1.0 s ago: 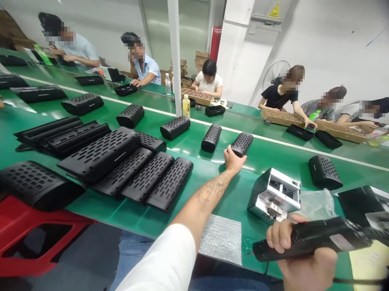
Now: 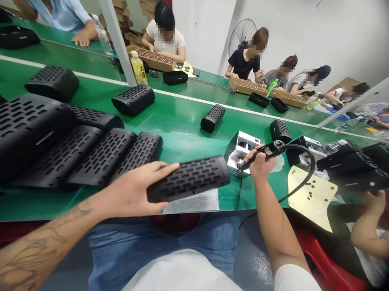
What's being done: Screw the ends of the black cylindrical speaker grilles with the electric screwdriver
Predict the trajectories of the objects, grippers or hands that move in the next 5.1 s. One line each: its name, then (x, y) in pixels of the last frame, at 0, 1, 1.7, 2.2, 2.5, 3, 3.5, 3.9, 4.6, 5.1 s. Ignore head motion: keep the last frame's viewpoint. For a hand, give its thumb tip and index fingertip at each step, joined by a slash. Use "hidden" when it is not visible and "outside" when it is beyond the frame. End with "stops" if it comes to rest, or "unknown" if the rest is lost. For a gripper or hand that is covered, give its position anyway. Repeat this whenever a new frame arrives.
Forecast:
black electric screwdriver: (263, 154) (257, 208) (267, 196) (268, 160) (263, 208) (230, 199) (223, 199) (257, 170) (261, 192) (187, 212)
black perforated speaker housing: (188, 179) (194, 195) (193, 196) (200, 191) stops
left hand: (163, 195)/(177, 160) (170, 212)/(186, 185) (174, 209)/(182, 184) (185, 211)/(177, 176) (186, 210)/(178, 177) (187, 210)/(180, 177) (187, 210)/(180, 178) (185, 207)/(179, 178) (187, 209)/(181, 178) (190, 211)/(183, 178)
right hand: (262, 149)/(257, 149) (259, 230)/(237, 203) (275, 203)/(251, 183) (275, 157)/(264, 153) (292, 236)/(250, 192) (224, 214)/(218, 196) (211, 217)/(209, 201) (252, 172)/(243, 164) (275, 198)/(254, 177) (169, 233)/(177, 209)

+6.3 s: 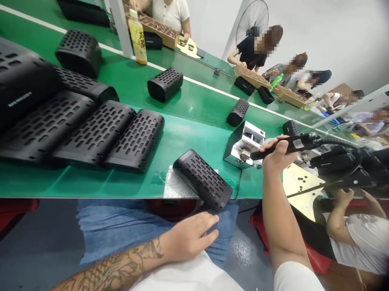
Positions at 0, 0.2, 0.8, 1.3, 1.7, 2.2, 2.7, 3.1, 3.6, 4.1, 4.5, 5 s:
black electric screwdriver: (286, 146) (275, 147) (284, 177) (265, 175) (264, 174) (274, 143) (273, 179) (242, 172) (231, 172) (282, 145) (278, 148) (218, 193)
black perforated speaker housing: (202, 179) (202, 180) (196, 172) (197, 173) (197, 173) (197, 173) (198, 173) (198, 173) (198, 174) (201, 176) stops
left hand: (205, 231)/(217, 226) (200, 196)/(220, 178) (196, 187)/(205, 159) (197, 187)/(206, 160) (196, 187)/(206, 160) (197, 188)/(206, 159) (190, 188)/(199, 159) (191, 189)/(200, 159) (190, 188)/(199, 159) (194, 191)/(201, 163) (185, 194)/(181, 160) (189, 196)/(183, 161)
right hand: (287, 137)/(279, 139) (276, 139)/(270, 142) (284, 186)/(263, 169) (252, 182)/(246, 175) (248, 187)/(243, 179) (269, 134)/(267, 140) (276, 184)/(256, 168) (223, 179)/(222, 170) (211, 188)/(213, 178) (275, 137)/(271, 140) (275, 139)/(272, 143) (194, 210)/(197, 182)

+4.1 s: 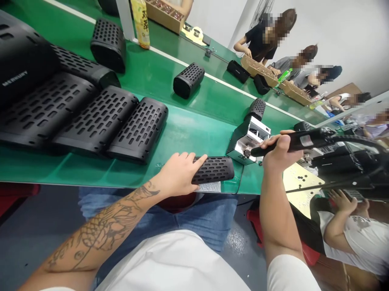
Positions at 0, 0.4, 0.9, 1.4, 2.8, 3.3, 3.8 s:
black electric screwdriver: (291, 143) (285, 146) (230, 189) (203, 190) (291, 142) (322, 163) (317, 197)
black perforated speaker housing: (203, 170) (202, 173) (197, 176) (195, 176) (233, 102) stops
black perforated speaker housing: (188, 81) (188, 81) (188, 81) (188, 81) (204, 81) (198, 98) (199, 174)
left hand: (196, 185)/(204, 157) (187, 187)/(184, 153) (190, 189)/(186, 153) (192, 190)/(189, 154) (219, 104)/(209, 89) (195, 121)/(171, 100) (178, 187)/(177, 160)
right hand: (284, 134)/(279, 137) (282, 136)/(278, 140) (205, 204)/(206, 176) (171, 204)/(187, 188) (279, 139)/(275, 139) (314, 158)/(305, 152) (307, 200)/(292, 183)

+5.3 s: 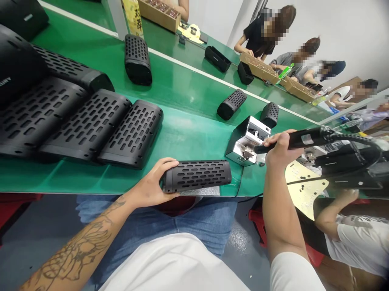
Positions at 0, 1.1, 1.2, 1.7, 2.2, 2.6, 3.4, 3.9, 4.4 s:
black electric screwdriver: (292, 141) (275, 203) (264, 199) (243, 195) (259, 193) (284, 145) (206, 204) (204, 192) (290, 188)
black perforated speaker housing: (196, 175) (175, 197) (170, 199) (147, 202) (179, 182) (192, 175) (130, 213) (132, 216) (173, 219)
left hand: (175, 190)/(178, 163) (180, 192)/(179, 158) (180, 192)/(179, 159) (182, 193)/(180, 160) (180, 192)/(177, 162) (179, 190)/(176, 161) (184, 193)/(181, 161) (185, 193)/(182, 161) (189, 210)/(170, 189)
right hand: (286, 130)/(284, 137) (256, 205)/(249, 189) (243, 200)/(240, 188) (213, 202)/(223, 192) (242, 191)/(237, 182) (278, 132)/(276, 139) (171, 212)/(185, 195) (164, 211)/(185, 193) (255, 180)/(250, 164)

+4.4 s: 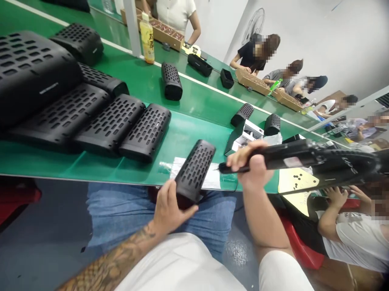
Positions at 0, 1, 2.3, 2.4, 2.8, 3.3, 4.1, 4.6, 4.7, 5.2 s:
black electric screwdriver: (274, 158) (280, 162) (276, 135) (271, 137) (284, 156) (246, 158) (254, 155) (271, 141) (274, 141) (228, 165)
black perforated speaker housing: (193, 172) (202, 165) (202, 163) (203, 163) (202, 165) (200, 165) (201, 165) (205, 167) stops
left hand: (192, 202)/(177, 179) (201, 178)/(210, 154) (204, 178)/(206, 154) (202, 175)/(204, 156) (186, 181)/(184, 150) (188, 181)/(185, 152) (187, 182)/(183, 151) (188, 187)/(185, 150) (188, 187)/(186, 152) (190, 186)/(189, 156)
right hand: (248, 153)/(245, 147) (262, 160)/(262, 156) (267, 126)/(268, 133) (263, 127)/(265, 134) (273, 153)/(266, 149) (224, 160)/(229, 160) (237, 155)/(237, 154) (265, 130)/(265, 137) (267, 132)/(267, 139) (207, 182)/(205, 165)

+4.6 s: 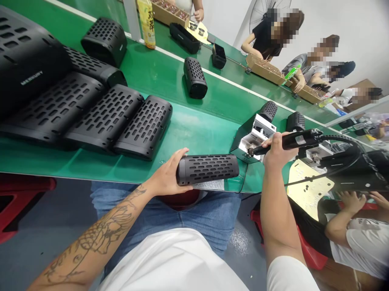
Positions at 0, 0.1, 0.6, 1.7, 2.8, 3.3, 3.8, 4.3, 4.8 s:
black electric screwdriver: (286, 142) (290, 143) (237, 184) (216, 178) (306, 167) (298, 135) (293, 154) (296, 181) (276, 177)
black perforated speaker housing: (208, 168) (207, 168) (204, 171) (200, 173) (239, 89) (239, 101) stops
black perforated speaker housing: (195, 78) (195, 78) (195, 78) (195, 78) (195, 78) (218, 67) (210, 172) (202, 173) (200, 171)
left hand: (190, 187)/(187, 149) (190, 187)/(188, 150) (192, 187)/(191, 155) (195, 185)/(193, 156) (235, 100)/(222, 89) (207, 92)/(190, 80) (177, 182)/(193, 165) stops
right hand: (280, 129)/(279, 137) (283, 133)/(281, 139) (208, 207)/(207, 178) (179, 202)/(196, 183) (340, 182)/(305, 156) (300, 134)/(288, 131) (305, 152)/(287, 144) (306, 195)/(276, 169) (266, 190)/(253, 175)

